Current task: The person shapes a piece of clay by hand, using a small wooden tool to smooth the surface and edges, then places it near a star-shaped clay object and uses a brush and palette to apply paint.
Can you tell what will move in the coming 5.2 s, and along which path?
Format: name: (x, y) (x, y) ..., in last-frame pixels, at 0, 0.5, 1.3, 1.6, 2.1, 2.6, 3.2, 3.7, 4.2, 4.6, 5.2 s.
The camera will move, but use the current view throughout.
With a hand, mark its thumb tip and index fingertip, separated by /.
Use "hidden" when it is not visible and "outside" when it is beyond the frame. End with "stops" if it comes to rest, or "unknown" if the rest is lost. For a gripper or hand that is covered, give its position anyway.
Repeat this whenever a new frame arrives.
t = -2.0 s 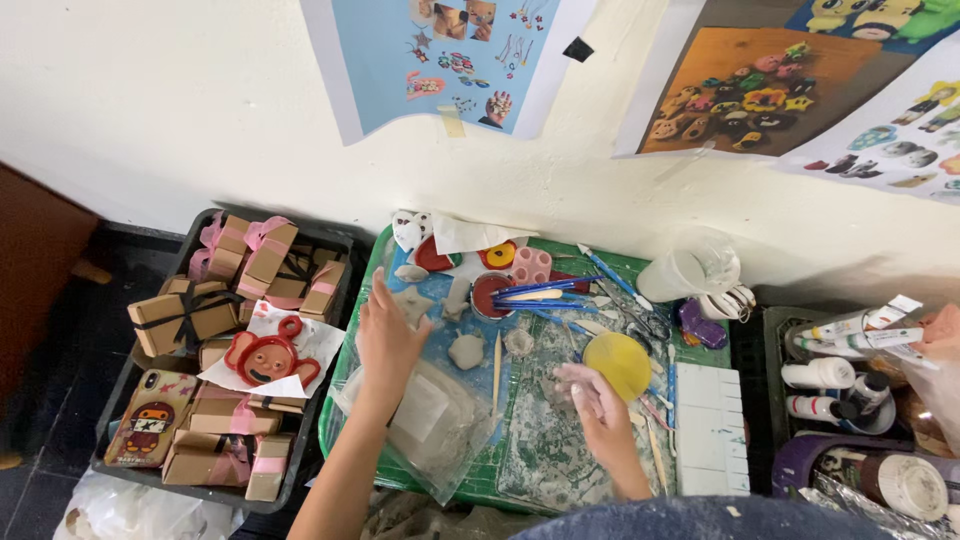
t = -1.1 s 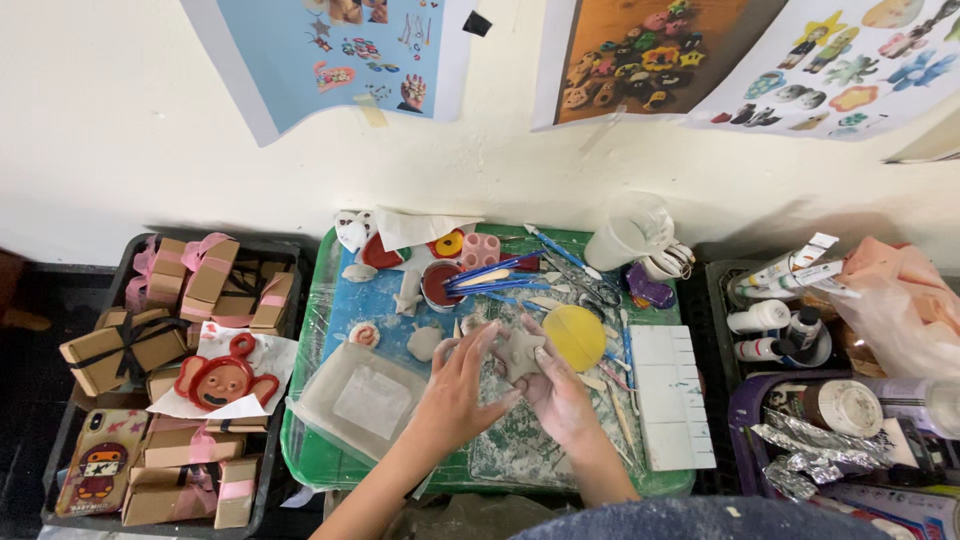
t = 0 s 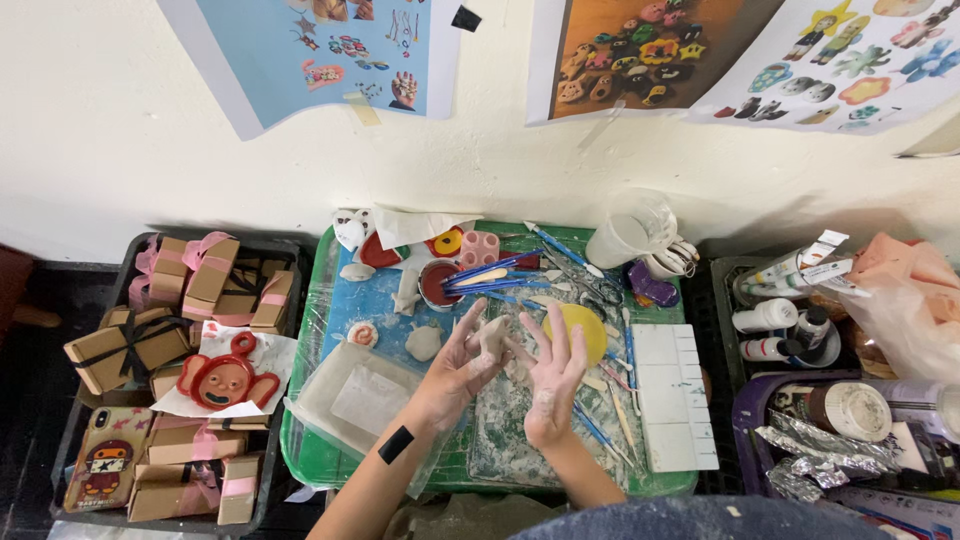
gray clay star: (490, 339) (494, 332) (515, 362) (527, 355) (579, 375) (625, 402) (471, 397) (352, 327) (358, 311) (364, 309) (366, 303)
left hand: (493, 358)/(482, 303) (492, 356)/(478, 304) (518, 407)/(511, 328) (485, 387)/(475, 341) (472, 384)/(467, 388) (510, 412)/(512, 384) (474, 432)/(458, 362) (380, 346)/(324, 292) (374, 331)/(324, 279) (377, 323)/(329, 273) (377, 321)/(319, 265)
right hand: (548, 391)/(580, 329) (525, 404)/(558, 340) (569, 314)/(502, 296) (585, 305)/(520, 285) (627, 331)/(580, 306) (665, 371)/(636, 343) (495, 349)/(469, 331) (488, 355)/(460, 346) (502, 375)/(481, 363) stops

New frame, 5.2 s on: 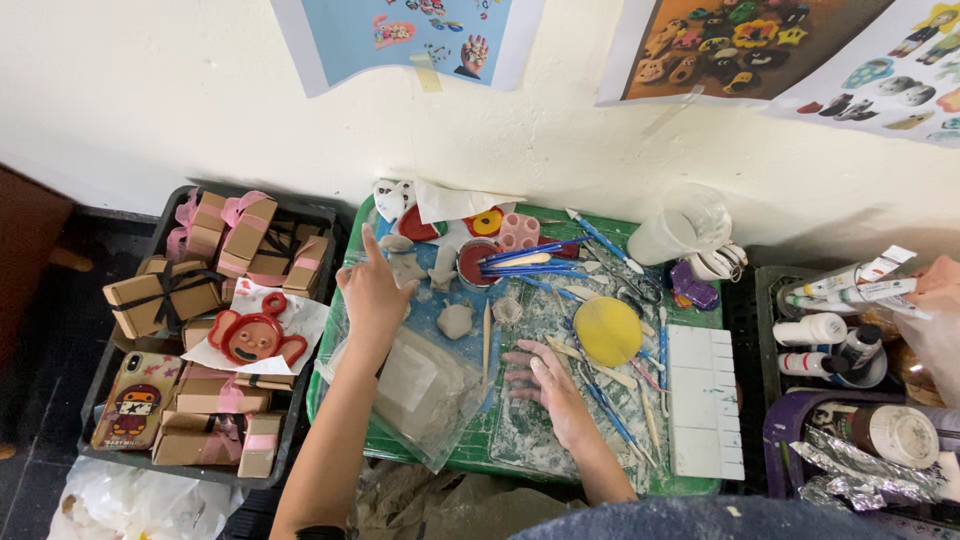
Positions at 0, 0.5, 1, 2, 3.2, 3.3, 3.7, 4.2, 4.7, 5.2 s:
round yellow sponge: (607, 330) (607, 330) (607, 330) (607, 330) (642, 345) (690, 344) (681, 326) (675, 280) (770, 188) (744, 175)
left hand: (413, 290)/(361, 229) (416, 286)/(358, 233) (514, 376)/(508, 357) (592, 347)/(597, 329) (647, 325)/(651, 288) (650, 322)/(655, 290) (555, 366)/(568, 339) (574, 371)/(589, 334) (723, 207)/(750, 156) (715, 189)/(724, 159)
right hand: (536, 359)/(517, 345) (535, 361)/(519, 346) (615, 370)/(627, 355) (638, 406)/(635, 397) (660, 360)/(674, 339) (712, 365)/(730, 346) (709, 341)/(724, 324) (706, 274)/(706, 253) (767, 192)/(779, 160) (749, 191)/(756, 162)

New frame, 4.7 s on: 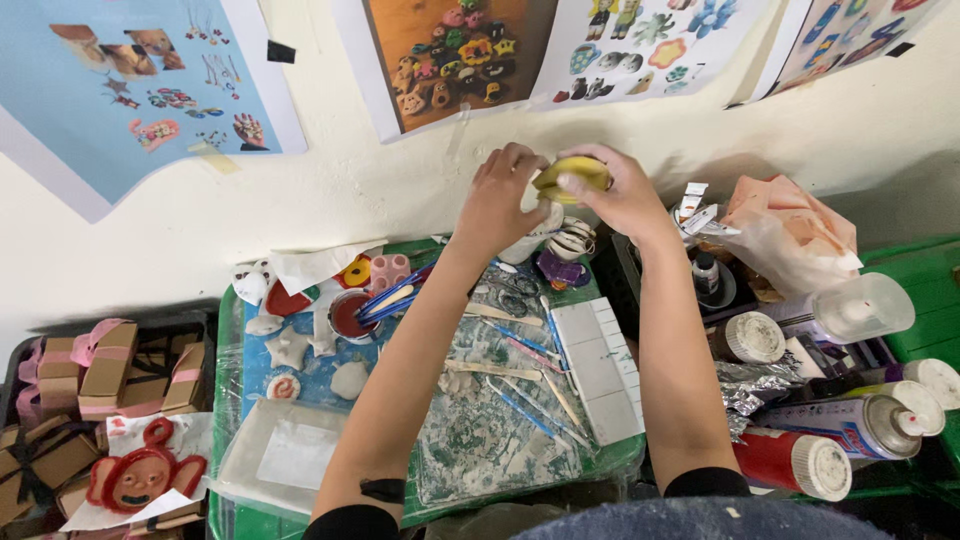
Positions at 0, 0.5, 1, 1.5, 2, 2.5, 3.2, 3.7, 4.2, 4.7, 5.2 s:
round yellow sponge: (570, 179) (557, 172) (557, 174) (558, 169) (563, 203) (484, 277) (485, 286) stops
flat wooden sculpting tool: (492, 369) (492, 369) (492, 369) (492, 369) (492, 369) (492, 369) (492, 369) (492, 369) (478, 368) (516, 413) (513, 391)
blue sculpting tool: (522, 409) (522, 409) (522, 409) (522, 409) (522, 409) (522, 409) (528, 421) (497, 444) (494, 374) (491, 313) (445, 329)
left hand: (543, 205)/(543, 158) (541, 190)/(537, 163) (553, 194)/(543, 157) (543, 205)/(532, 157) (433, 301)/(428, 272) (446, 427)/(438, 401) (497, 434)/(510, 414) (462, 455)/(476, 430) (431, 352)/(439, 333) (458, 316)/(459, 310) (416, 442)/(417, 410)
right hand: (565, 183)/(565, 154) (561, 184)/(556, 160) (563, 178)/(555, 158) (558, 184)/(555, 159) (558, 217)/(579, 186) (483, 300)/(507, 271) (539, 440)/(546, 409) (515, 460)/(513, 438) (504, 379)/(505, 367) (540, 437)/(535, 421) (534, 402)/(532, 399)

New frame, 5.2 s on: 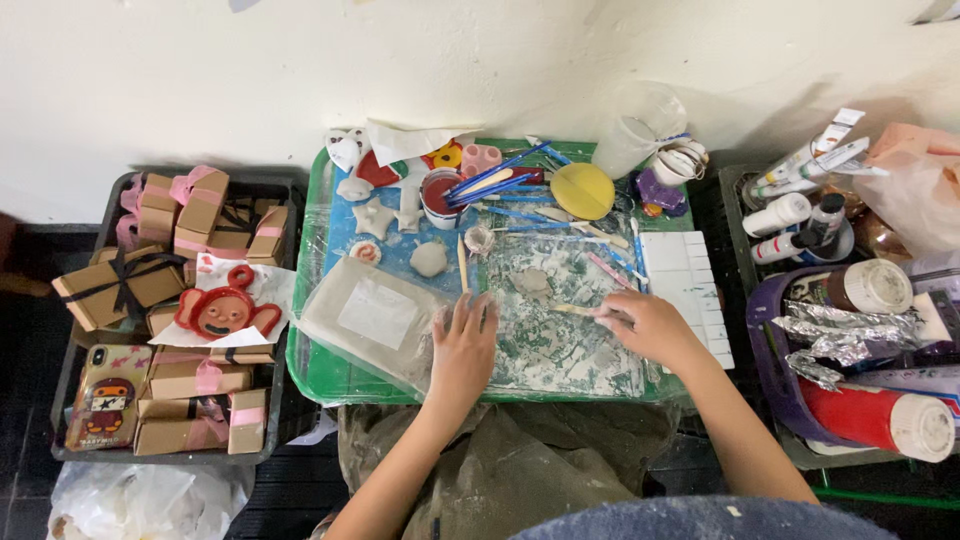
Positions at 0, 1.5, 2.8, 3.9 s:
flat wooden sculpting tool: (582, 310) (596, 312) (598, 300) (578, 272)
small lump of gray clay: (530, 280) (480, 306) (509, 265) (493, 351)
left hand: (483, 336)/(489, 307) (491, 311)/(494, 296) (485, 344)/(479, 322) (499, 366)/(501, 330)
right hand: (604, 324)/(601, 321) (605, 326)/(607, 320) (496, 269)/(501, 257) (573, 300)/(584, 286)

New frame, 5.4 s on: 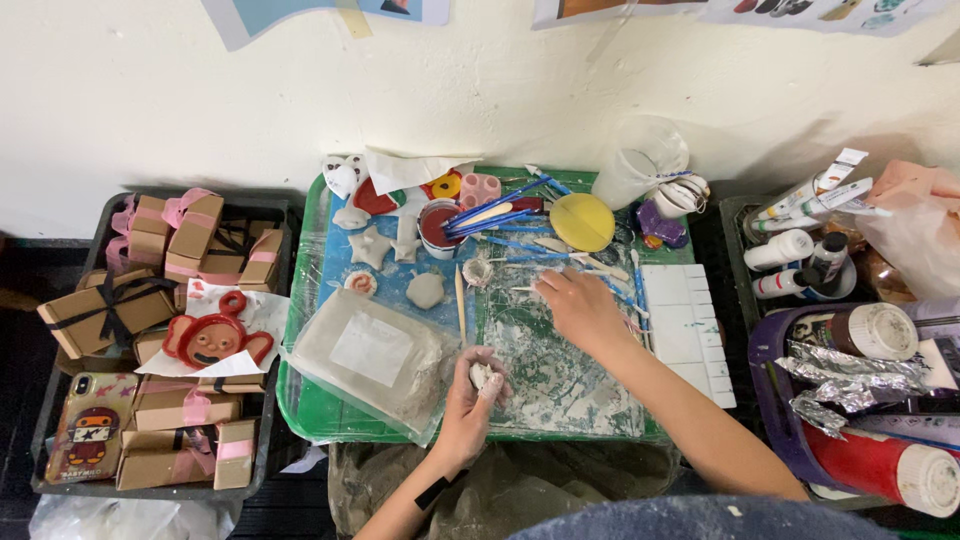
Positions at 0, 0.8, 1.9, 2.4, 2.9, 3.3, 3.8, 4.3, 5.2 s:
flat wooden sculpting tool: (533, 288) (555, 317) (560, 387) (556, 405) (571, 379) (596, 382) (567, 357) (562, 372) (567, 360)
small lump of gray clay: (485, 376) (473, 373) (468, 372) (472, 376) (479, 377) (501, 373) (544, 354) (540, 353) (528, 352)
left hand: (498, 378)/(493, 354) (482, 373)/(482, 349) (468, 367)/(475, 346) (477, 370)/(481, 351) (488, 374)/(486, 352) (488, 355)/(510, 342) (519, 333)/(555, 316) (531, 332)/(548, 320) (531, 339)/(539, 306)
right hand: (557, 301)/(540, 288) (589, 345)/(577, 327) (591, 402)/(570, 385) (587, 437)/(584, 424) (595, 402)/(588, 385) (614, 392)/(597, 374) (579, 378)/(576, 362) (570, 400)/(565, 383) (573, 379)/(568, 361)

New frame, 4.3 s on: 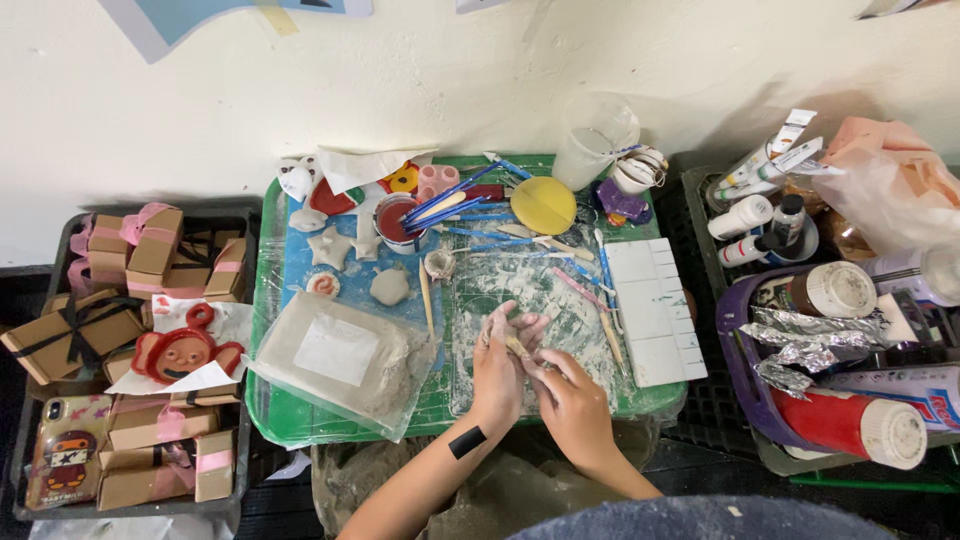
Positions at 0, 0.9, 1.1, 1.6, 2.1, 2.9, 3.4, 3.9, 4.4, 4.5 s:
flat wooden sculpting tool: (521, 351) (527, 339) (532, 338) (526, 334) (514, 339) (528, 283) (532, 295) stops
small lump of gray clay: (507, 336) (494, 336) (492, 333) (501, 335) (497, 338) (428, 336) (436, 341) (444, 345) (412, 369) (410, 368)
left hand: (496, 316)/(513, 303) (495, 322)/(502, 290) (503, 336)/(501, 298) (468, 302)/(499, 295) (445, 308)/(491, 301) (367, 324)/(420, 306) (456, 369)/(432, 329) (387, 364)/(377, 367) (389, 362)/(385, 362) (389, 361)/(386, 363)
right hand: (537, 380)/(530, 363) (540, 359)/(535, 341) (545, 358)/(540, 340) (536, 358)/(538, 342) (532, 362)/(527, 345) (535, 307)/(539, 283) (572, 293)/(564, 338) (430, 363)/(433, 335) (410, 382)/(417, 367) (410, 381)/(419, 369)

